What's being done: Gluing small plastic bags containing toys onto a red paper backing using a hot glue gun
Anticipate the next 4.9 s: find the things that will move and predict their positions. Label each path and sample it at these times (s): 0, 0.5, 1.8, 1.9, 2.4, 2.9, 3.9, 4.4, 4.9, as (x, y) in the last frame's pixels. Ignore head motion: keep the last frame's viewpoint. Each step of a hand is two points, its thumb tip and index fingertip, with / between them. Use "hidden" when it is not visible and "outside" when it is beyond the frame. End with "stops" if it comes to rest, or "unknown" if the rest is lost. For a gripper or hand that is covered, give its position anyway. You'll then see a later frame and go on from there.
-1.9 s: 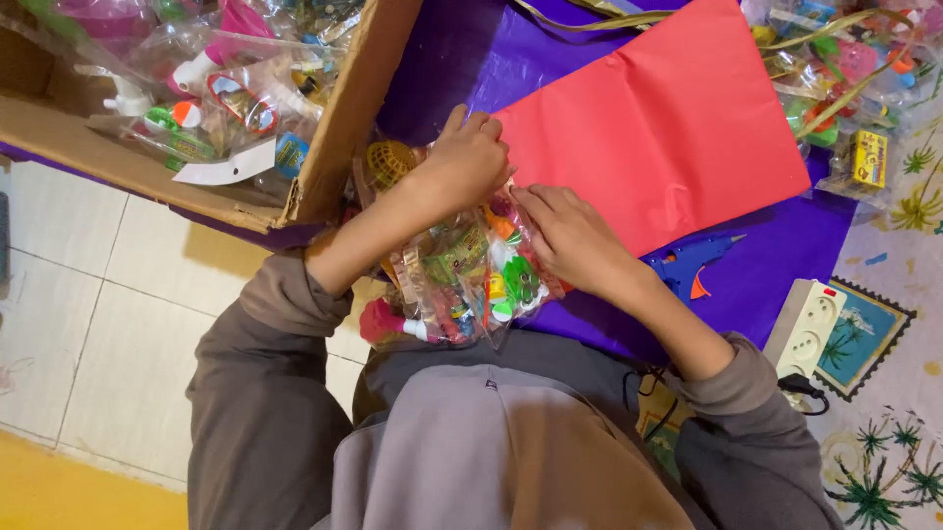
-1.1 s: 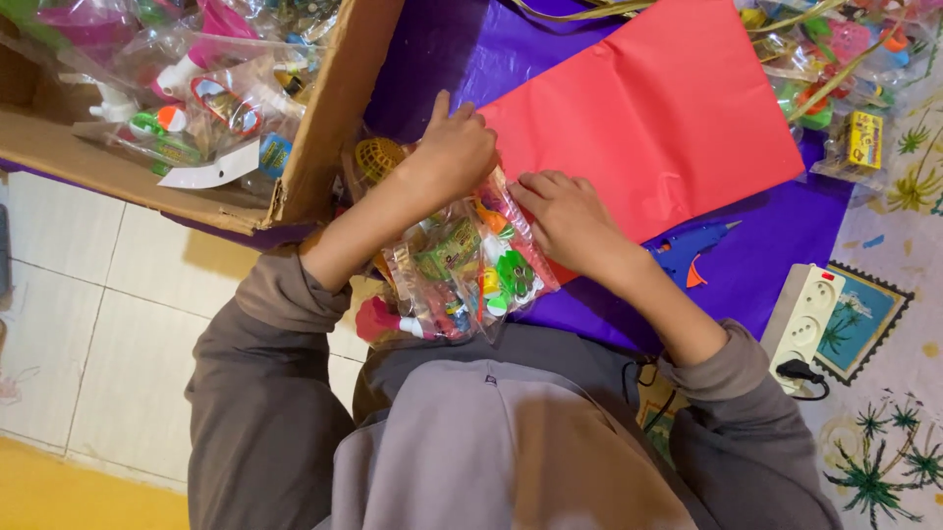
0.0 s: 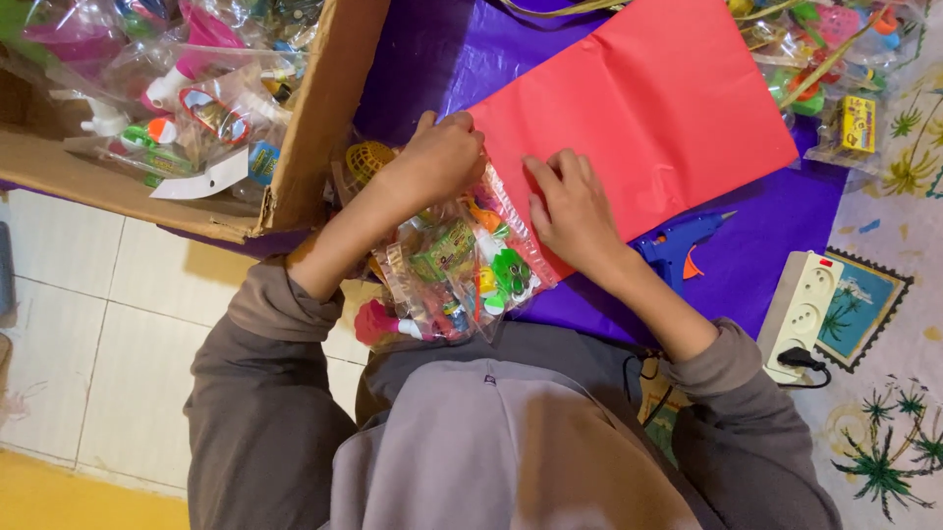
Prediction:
bagged pink toy horn: (196, 53) (196, 53) (196, 53) (196, 53) (196, 53) (196, 53) (196, 53) (196, 53) outside
bagged lime green toy horn: hidden hidden outside outside outside (293, 39) (293, 109) hidden hidden
left hand: (483, 163)/(473, 151) (481, 165)/(473, 148) (230, 68)/(225, 63) (179, 61)/(174, 60) (214, 103)/(208, 113) (195, 91)/(193, 103) (200, 92)/(196, 94) (207, 93)/(197, 105) (202, 89)/(201, 100)
right hand: (534, 197)/(525, 162) (539, 188)/(541, 191) (490, 193)/(491, 180) (462, 160)/(462, 151) outside (271, 23)/(276, 15) (255, 59)/(280, 61) (80, 37)/(17, 5) outside

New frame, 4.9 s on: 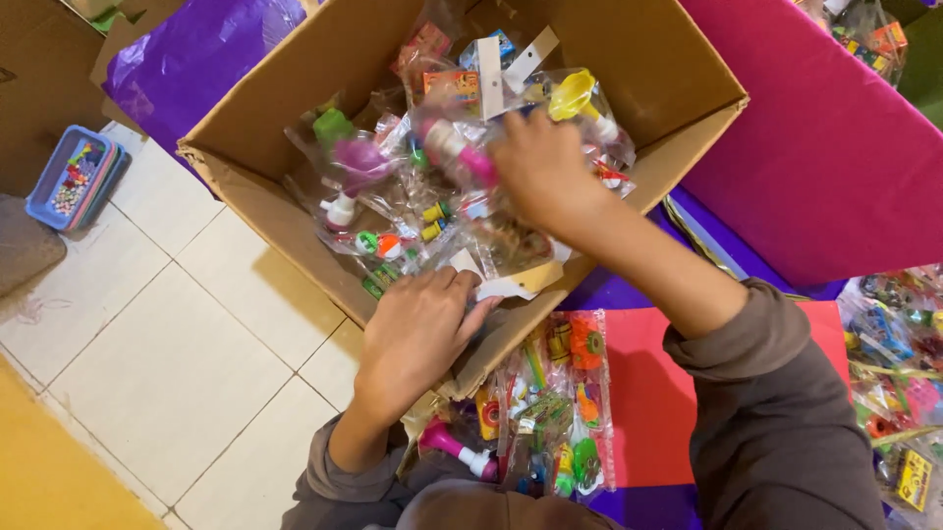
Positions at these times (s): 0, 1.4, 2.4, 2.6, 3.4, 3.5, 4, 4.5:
small clear bag with a tiny pale toy: hidden hidden (454, 172) (490, 188) (614, 389) (673, 383) (707, 449) (692, 476)
toy bag with orange label: (451, 88) (475, 59) (455, 91) (468, 114) (523, 151) stops
bagged pink toy horn: (471, 159) hidden hidden hidden (563, 225) stops
left hand: (491, 302)/(471, 290) (488, 300)/(467, 289) (485, 296)/(448, 296) (485, 296)/(462, 280) (617, 392)/(634, 362) (643, 416)/(672, 396) (712, 470)/(739, 434) (696, 437)/(690, 434)
right hand: (517, 168)/(508, 159) (451, 143)/(446, 81) (459, 146)/(442, 123) (511, 183)/(507, 146) (666, 376)/(674, 341) (679, 400)/(670, 368) (712, 460)/(702, 444) (740, 526)/(739, 497)

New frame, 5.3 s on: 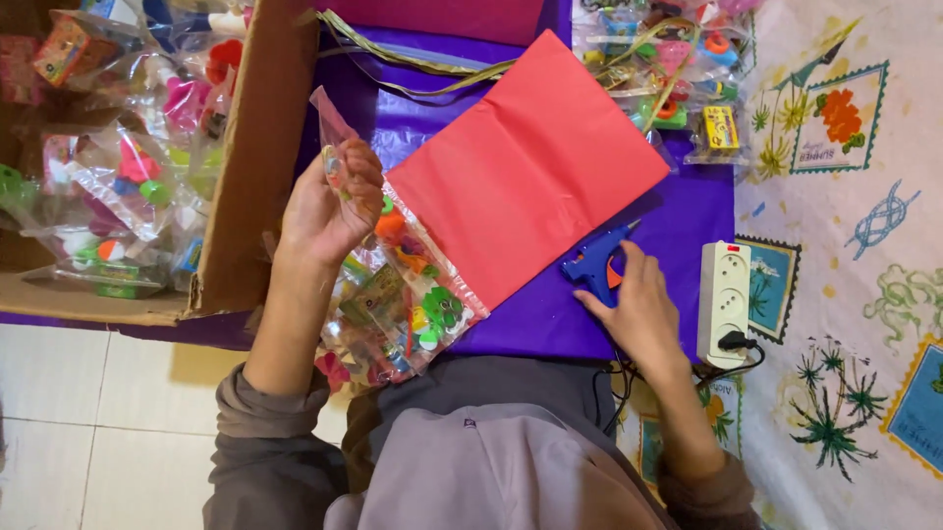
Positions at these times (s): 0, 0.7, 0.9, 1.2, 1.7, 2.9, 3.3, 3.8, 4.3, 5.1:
blue hot glue gun: (595, 262) (599, 264) (572, 216) (508, 179) (467, 140) (440, 156) stops
small clear bag with a tiny pale toy: (336, 159) (321, 192) (351, 184) (361, 194) (377, 181) hidden hidden hidden hidden hidden
left hand: (339, 143)/(343, 142) (312, 135)/(322, 138) (332, 135)/(339, 145) (347, 152)/(357, 163) (380, 162)/(381, 163) (395, 177)/(394, 165) stops
right hand: (582, 293)/(624, 248) (607, 306)/(618, 264) (596, 261)/(570, 215) (508, 219)/(508, 199) (465, 169)/(478, 155) (452, 188)/(453, 164) (451, 188)/(451, 165) (449, 188)/(451, 166) (449, 189)/(451, 166) (451, 193)/(457, 174)

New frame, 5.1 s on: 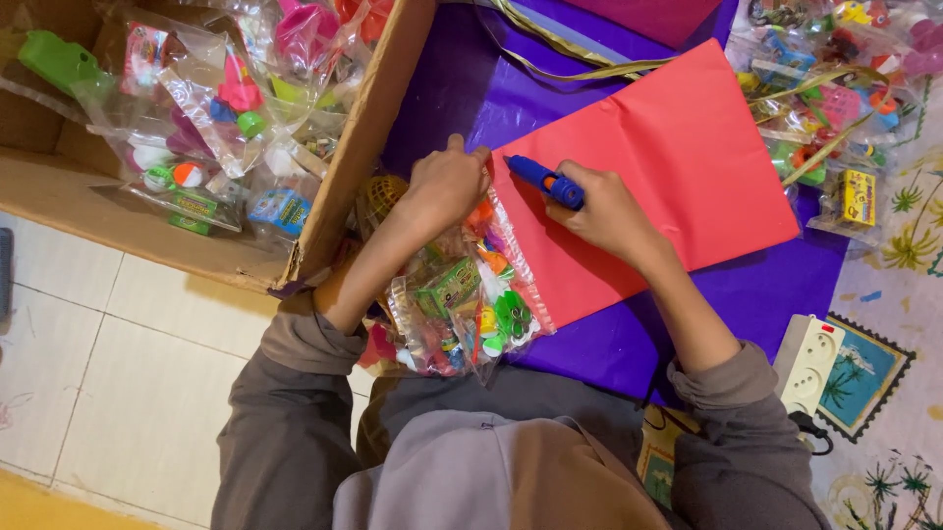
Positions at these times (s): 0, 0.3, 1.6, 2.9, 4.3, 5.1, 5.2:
blue hot glue gun: (545, 180) (547, 183) (546, 184) (559, 164) (543, 167) stops
left hand: (483, 176)/(480, 156) (483, 176)/(480, 157) (483, 178)/(479, 156) (494, 166)/(498, 142) (491, 177)/(491, 166) (501, 188)/(498, 165) (500, 199)/(499, 168)
right hand: (545, 212)/(557, 192) (548, 212)/(562, 196) (547, 209)/(573, 211) (525, 201)/(536, 188) stops

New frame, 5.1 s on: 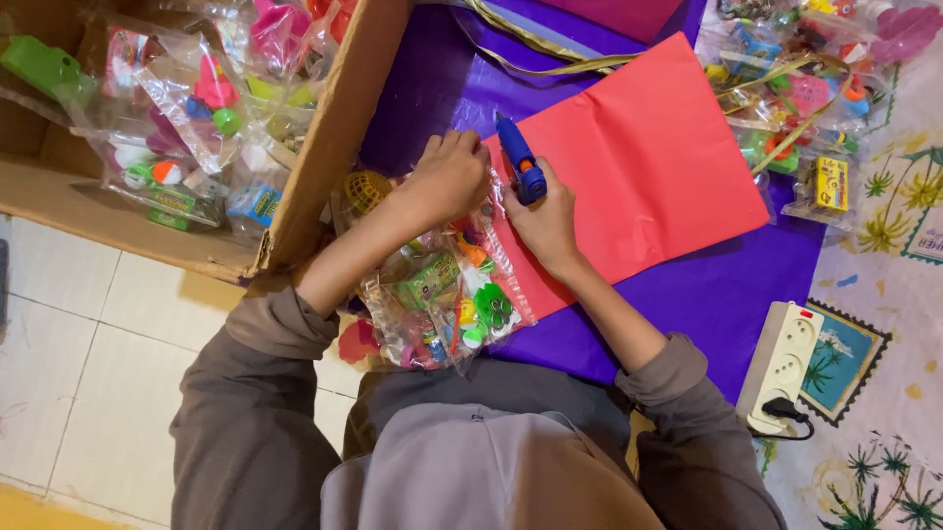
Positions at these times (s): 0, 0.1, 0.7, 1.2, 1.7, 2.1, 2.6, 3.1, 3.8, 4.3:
blue hot glue gun: (519, 158) (519, 158) (541, 157) (569, 192) (527, 183) (521, 181) (521, 183) (523, 185) (537, 178) (581, 190)
small clear bag with a tiny pale toy: (486, 188) (487, 187) (495, 191) (476, 133) (474, 129) (473, 131) (474, 130) (475, 131) (478, 134) (489, 185)
left hand: (482, 180)/(480, 158) (483, 191)/(480, 161) (495, 215)/(481, 172) (490, 152)/(468, 163) (484, 135)/(465, 162) (486, 137)/(465, 163) (486, 141)/(465, 164) (485, 143)/(464, 166) (487, 154)/(469, 167) (481, 201)/(479, 164)
right hand: (503, 191)/(516, 182) (504, 191)/(515, 180) (514, 185)/(519, 179) (552, 205)/(567, 220) (518, 201)/(533, 206) (514, 200)/(531, 210) (518, 202)/(540, 220) (521, 204)/(548, 223) (527, 208)/(561, 221) (571, 210)/(565, 220)

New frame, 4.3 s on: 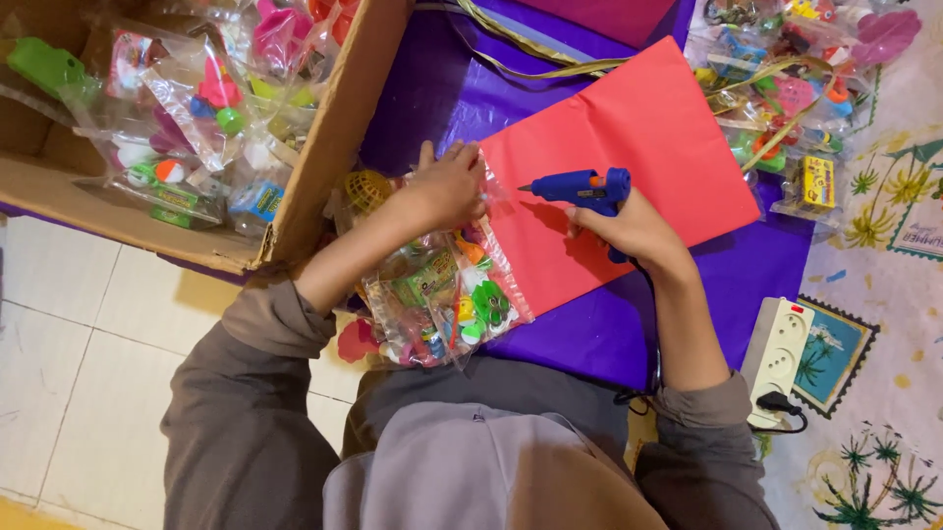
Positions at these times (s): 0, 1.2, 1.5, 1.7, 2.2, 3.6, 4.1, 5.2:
blue hot glue gun: (582, 190) (597, 195) (598, 198) (599, 198) (597, 196) (544, 201) stops
small clear bag with a tiny pale toy: (491, 187) (494, 201) (496, 201) (499, 201) (500, 203) (494, 160) stops
left hand: (483, 203)/(481, 166) (484, 225)/(484, 169) (484, 229)/(484, 172) (485, 230)/(486, 176) (494, 214)/(487, 183) (492, 165)/(478, 173) stops
right hand: (572, 209)/(567, 219) (581, 208)/(583, 216) (582, 211)/(583, 217) (582, 211)/(581, 218) (580, 212)/(581, 219) (530, 219)/(547, 232) (528, 220)/(540, 220) (530, 219)/(559, 237)

